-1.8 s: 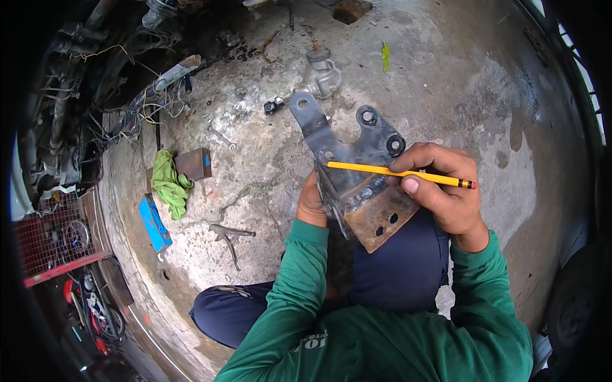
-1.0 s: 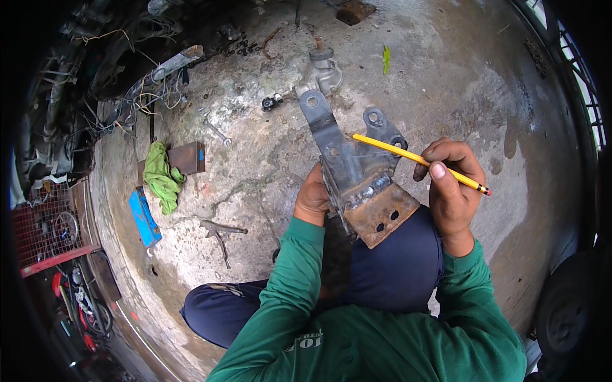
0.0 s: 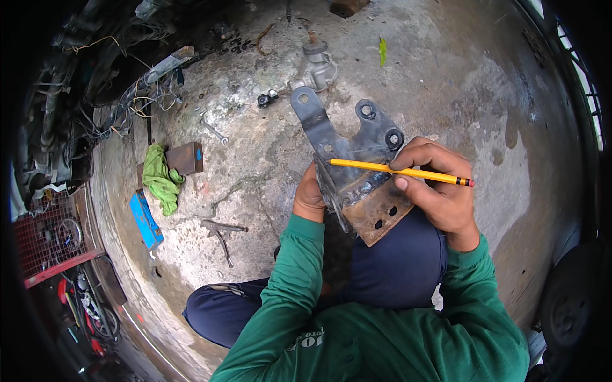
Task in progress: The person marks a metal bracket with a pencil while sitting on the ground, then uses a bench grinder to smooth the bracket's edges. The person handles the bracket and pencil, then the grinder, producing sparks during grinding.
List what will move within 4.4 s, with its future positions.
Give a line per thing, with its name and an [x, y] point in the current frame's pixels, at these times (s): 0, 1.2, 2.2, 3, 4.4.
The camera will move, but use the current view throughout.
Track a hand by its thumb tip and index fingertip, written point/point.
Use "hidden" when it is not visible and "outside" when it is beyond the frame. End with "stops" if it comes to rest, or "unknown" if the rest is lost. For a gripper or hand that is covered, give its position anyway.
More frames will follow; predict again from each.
yellow pencil: [402, 171] [396, 169] [411, 173] [403, 163] [401, 137]
left hand: [313, 180]/[344, 146] [326, 163]/[350, 144] unknown
right hand: [400, 180]/[399, 167] [397, 179]/[385, 164] [411, 180]/[397, 172] [397, 172]/[387, 170] [398, 139]/[384, 136]

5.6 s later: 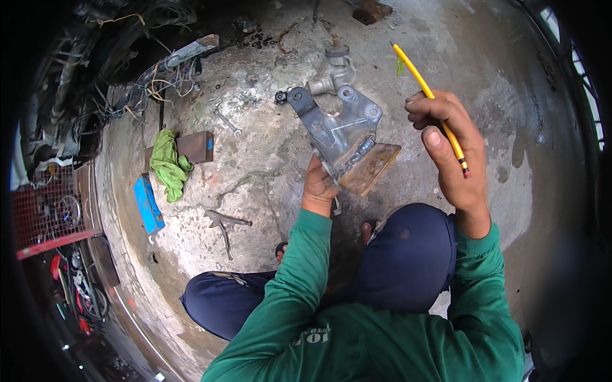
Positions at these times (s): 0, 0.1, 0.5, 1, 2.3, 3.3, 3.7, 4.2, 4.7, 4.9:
yellow pencil: [434, 103] [426, 111] [364, 88] [371, 99] [374, 86] [372, 106] [371, 106] [377, 106] stops
welded metal bracket with rusty base: [344, 139] [335, 123] [309, 97] [299, 110] [289, 113] [290, 106] [286, 110] [293, 109] stops
small notched metal plate: [327, 170] [333, 156] [329, 99] [325, 78] [320, 84] [319, 89] [316, 90] [325, 92] stops
left hand: [326, 164]/[339, 138] [321, 153]/[330, 126] [323, 115]/[321, 99] [289, 122]/[299, 109] [275, 102]/[279, 106] [270, 105]/[283, 106] [271, 109]/[286, 100] [280, 110]/[293, 103] stops
right hand: [423, 130]/[411, 112] [403, 114]/[399, 91] [345, 105]/[353, 100] [340, 87]/[356, 94] [345, 80]/[348, 72] [338, 91]/[350, 89] [336, 94]/[350, 93] [340, 101]/[345, 98] stops

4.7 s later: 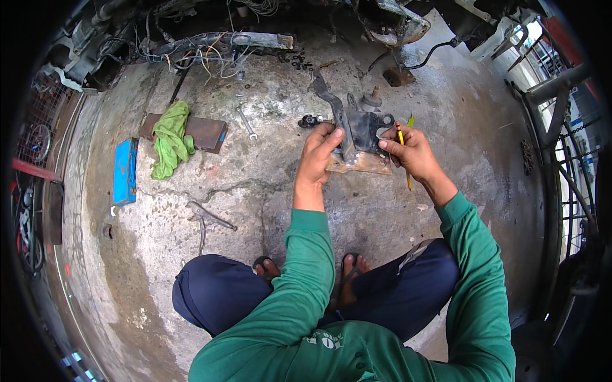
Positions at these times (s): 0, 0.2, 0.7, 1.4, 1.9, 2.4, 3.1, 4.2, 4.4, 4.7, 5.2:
yellow pencil: [405, 157] [406, 157] [392, 173] [397, 161] [399, 146] [398, 144] [402, 144] [399, 146] [399, 147] [398, 148] [393, 151]
welded metal bracket with rusty base: [347, 136] [346, 135] [312, 136] [310, 131] [332, 136] stops
small notched metal plate: [369, 132] [368, 131] [327, 161] [339, 147] [360, 129] [358, 131] [361, 128] [360, 134] stops
left hand: [341, 127]/[344, 130] [338, 129]/[343, 128] [312, 170]/[299, 118] [317, 152]/[307, 117] [328, 125]/[333, 119] [323, 120]/[336, 119] [308, 120]/[332, 112] [316, 119]/[334, 116] [315, 120]/[333, 116] [319, 121]/[336, 119] [310, 125]/[336, 120]
right hand: [380, 143]/[383, 143] [379, 142]/[383, 142] [362, 185]/[362, 178] [363, 164]/[372, 159] [372, 144]/[380, 144] [370, 146]/[377, 148] [374, 145]/[381, 143] [376, 148]/[381, 148] [376, 148]/[380, 147] [375, 149]/[379, 147] [373, 154]/[377, 147]

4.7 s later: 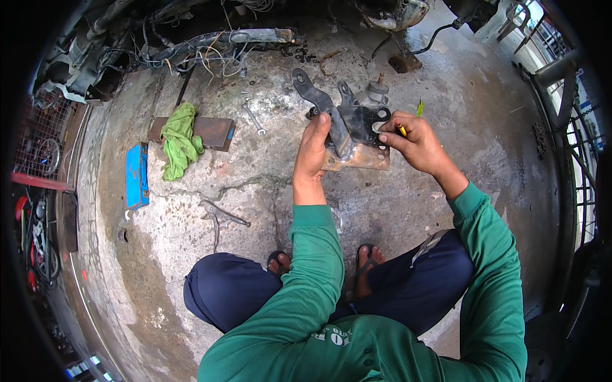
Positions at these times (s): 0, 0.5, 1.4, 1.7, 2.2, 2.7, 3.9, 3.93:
yellow pencil: [406, 135] [401, 138] [398, 152] [399, 155] [397, 162] [400, 158] [396, 147] [395, 147]
small notched metal plate: [364, 125] [362, 126] [355, 138] [355, 140] [348, 144] [352, 141] [358, 131] [359, 132]
left hand: [322, 112]/[341, 109] [315, 117]/[342, 110] [318, 133]/[337, 116] [309, 137]/[332, 114] [303, 142]/[332, 112] [298, 138]/[325, 113] [341, 143]/[345, 120] [340, 141]/[345, 120]
right hand: [383, 137]/[386, 135] [380, 143]/[384, 135] [368, 158]/[376, 148] [366, 162]/[375, 152] [361, 173]/[373, 160] [369, 164]/[376, 153] [376, 150]/[384, 146] [376, 148]/[384, 145]

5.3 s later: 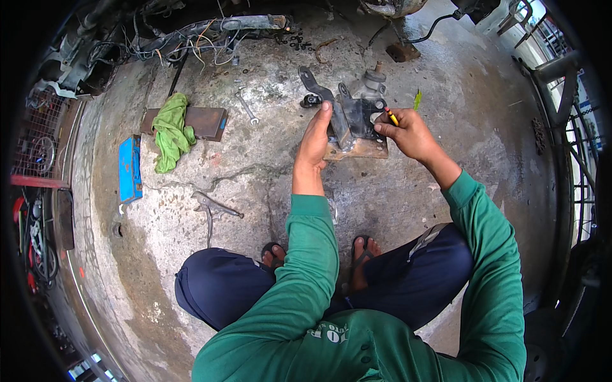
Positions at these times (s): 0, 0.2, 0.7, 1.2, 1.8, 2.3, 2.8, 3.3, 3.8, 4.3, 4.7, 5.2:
yellow pencil: [402, 132] [404, 137] [402, 138] [404, 139] [403, 137] [403, 137] [403, 137] [404, 137] [403, 136] [402, 149] [381, 194] [363, 183]
welded metal bracket with rusty base: [342, 124] [344, 124] [345, 122] [346, 123] [346, 123] [346, 123] [347, 123] [347, 123] [346, 122] [355, 114] [336, 149] [333, 147]
small notched metal plate: [363, 118] [364, 118] [366, 120] [370, 120] [366, 120] [366, 120] [367, 119] [367, 120] [366, 118] [378, 123] [363, 170] [341, 165]
left hand: [325, 101]/[344, 104] [328, 101]/[345, 107] [331, 100]/[343, 109] [331, 100]/[342, 109] [331, 99]/[344, 110] [331, 99]/[344, 110] [331, 100]/[345, 111] [331, 100]/[347, 112] [332, 99]/[345, 108] [361, 91]/[360, 107] [354, 141]/[346, 143] [349, 141]/[340, 140]
right hand: [376, 128]/[380, 127] [378, 129]/[379, 127] [382, 132]/[374, 125] [381, 132]/[376, 124] [382, 133]/[374, 124] [383, 134]/[375, 124] [382, 133]/[374, 124] [382, 132]/[375, 124] [383, 130]/[376, 122] [385, 136]/[383, 132] [369, 183]/[367, 176] [352, 177]/[351, 170]

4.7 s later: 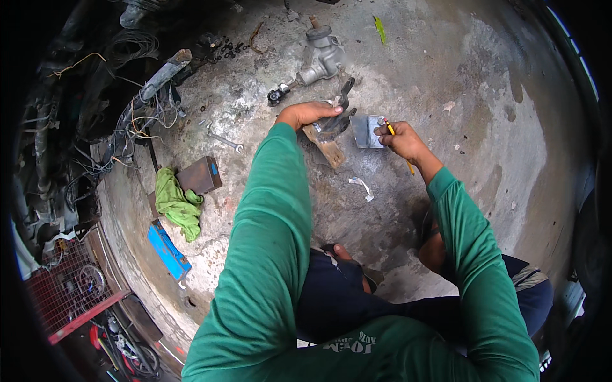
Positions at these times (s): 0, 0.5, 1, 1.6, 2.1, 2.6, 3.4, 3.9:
yellow pencil: [400, 146] [375, 144] [378, 141] [377, 148] [364, 160] [358, 152] [350, 156] [347, 163]
welded metal bracket with rusty base: [330, 126] [325, 126] [326, 125] [328, 124] [324, 131] [321, 136] [318, 137] [315, 141]
small notched metal plate: [368, 132] [345, 139] [345, 130] [345, 134] [347, 132] [338, 139] [330, 145] [328, 153]
left hand: [342, 108]/[337, 113] [336, 113]/[328, 114] [344, 110]/[335, 109] [343, 108]/[333, 110] [330, 111]/[329, 124] [323, 114]/[325, 130] [311, 149]/[315, 135] [303, 150]/[314, 133]
right hand: [382, 141]/[376, 134] [362, 145]/[357, 138] [361, 131]/[354, 128] [362, 133]/[356, 127] [349, 141]/[352, 133] [341, 152]/[349, 136] [334, 151]/[335, 146] [335, 158]/[335, 153]

